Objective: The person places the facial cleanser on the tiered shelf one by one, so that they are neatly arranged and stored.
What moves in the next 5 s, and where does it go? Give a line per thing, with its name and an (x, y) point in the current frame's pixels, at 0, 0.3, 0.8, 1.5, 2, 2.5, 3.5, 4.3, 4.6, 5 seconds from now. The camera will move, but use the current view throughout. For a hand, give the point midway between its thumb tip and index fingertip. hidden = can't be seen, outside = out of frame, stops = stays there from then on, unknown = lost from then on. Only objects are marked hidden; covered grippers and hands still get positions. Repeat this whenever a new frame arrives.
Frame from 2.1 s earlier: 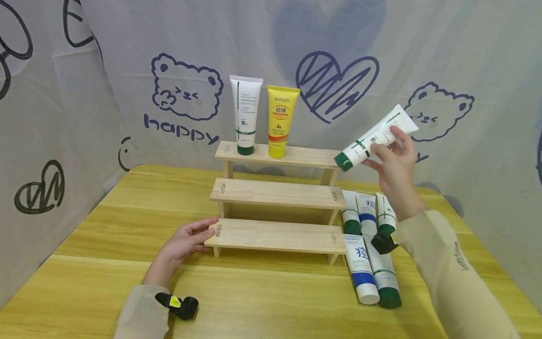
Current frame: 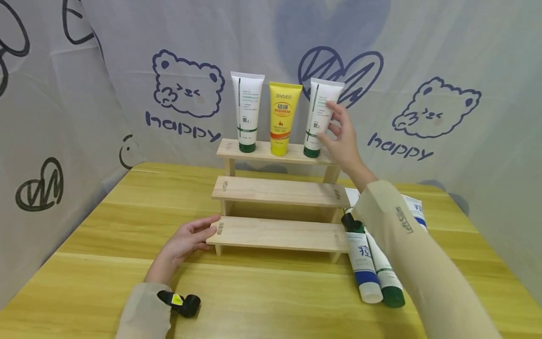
right hand: (317, 121) (319, 127) (331, 141) (348, 167) (366, 189) (375, 215) (382, 249) (375, 250) (376, 249) (383, 247)

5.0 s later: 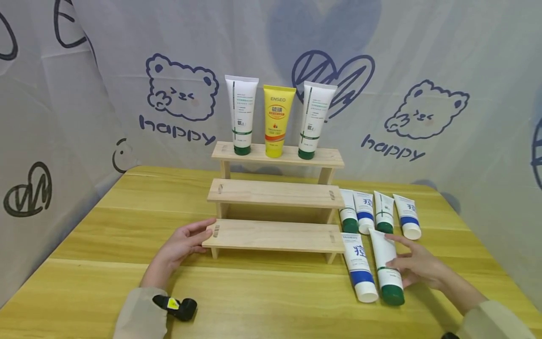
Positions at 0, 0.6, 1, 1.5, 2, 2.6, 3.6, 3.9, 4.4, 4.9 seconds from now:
plain white tube with green cap: (387, 266) (394, 262) (394, 252) (388, 238) (375, 228) (358, 215) (329, 195) (317, 188) (293, 172) (277, 162)
right hand: (378, 247) (384, 242) (385, 232) (382, 217) (374, 208) (360, 197) (334, 183) (322, 177) (299, 164) (280, 155)

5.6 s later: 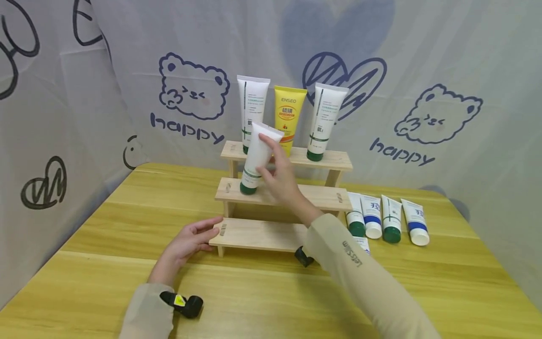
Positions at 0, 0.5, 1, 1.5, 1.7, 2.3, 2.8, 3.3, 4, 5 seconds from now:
plain white tube with green cap: (258, 157) (248, 158) stops
white tube with blue band: (363, 247) (363, 247) (363, 247) (363, 247) (363, 247) (363, 247) (363, 247) (363, 247) (369, 272) (377, 270)
right hand: (258, 152) (247, 154) (248, 164) (270, 174) (279, 180) (313, 199) (343, 219) (365, 241) (353, 249) (365, 252)

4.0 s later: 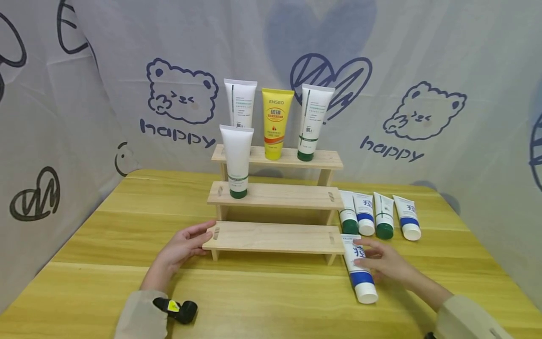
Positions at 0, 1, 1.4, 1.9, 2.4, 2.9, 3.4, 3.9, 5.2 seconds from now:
white tube with blue band: (359, 268) (367, 267) (371, 259) (372, 241) (366, 224) (352, 214) (333, 195) (317, 180) (272, 163)
right hand: (347, 247) (359, 249) (362, 240) (364, 222) (359, 206) (348, 196) (337, 186) (322, 173) (273, 160)

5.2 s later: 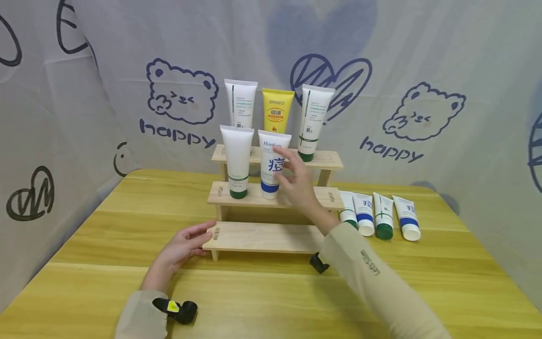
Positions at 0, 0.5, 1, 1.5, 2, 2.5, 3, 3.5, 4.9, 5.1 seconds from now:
right hand: (274, 161) (277, 170) (313, 178) (344, 189) (372, 198) (397, 200) (401, 205) (399, 212) (403, 209) (401, 205)

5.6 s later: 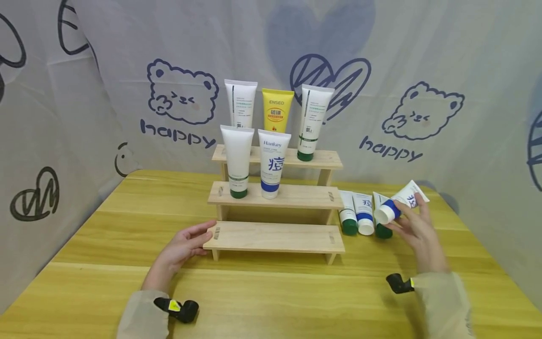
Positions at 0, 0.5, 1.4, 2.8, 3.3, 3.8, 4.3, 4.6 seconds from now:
white tube with blue band: (401, 202) (385, 194) (368, 180) (344, 167) (328, 167) (318, 166) (311, 166) (310, 166)
right hand: (397, 196) (384, 189) (366, 178) (340, 174) (327, 175) (317, 177) (310, 180) (308, 182)

